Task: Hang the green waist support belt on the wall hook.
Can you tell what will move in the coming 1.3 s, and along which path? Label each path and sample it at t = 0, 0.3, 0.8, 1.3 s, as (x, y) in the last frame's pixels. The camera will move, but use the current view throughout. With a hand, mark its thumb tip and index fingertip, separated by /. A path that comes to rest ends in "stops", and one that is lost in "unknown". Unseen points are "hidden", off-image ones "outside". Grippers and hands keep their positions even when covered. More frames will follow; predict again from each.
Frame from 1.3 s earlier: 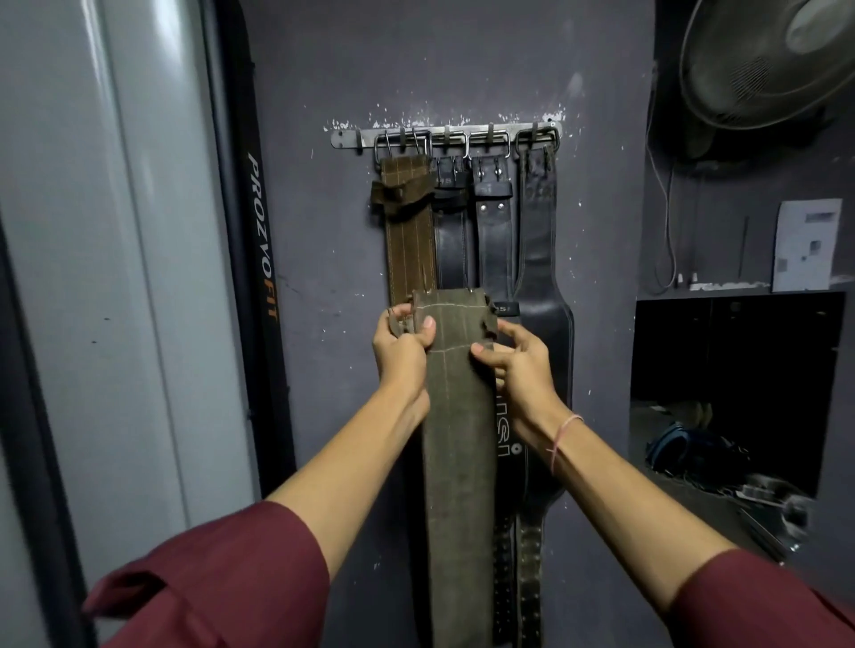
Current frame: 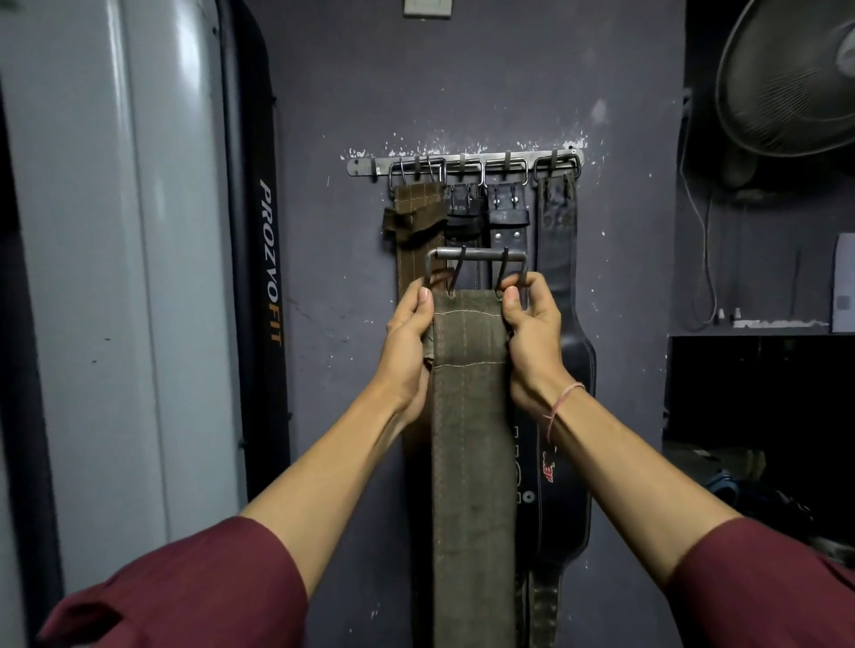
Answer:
green waist support belt: (473, 454) (459, 424) (404, 342) (368, 284)
left hand: (430, 292)/(450, 288) (411, 265)/(437, 273) (353, 218)/(371, 233) (336, 163)/(339, 185)
right hand: (508, 292)/(499, 290) (491, 267)/(466, 275) (421, 219)/(413, 220) (392, 175)/(391, 178)

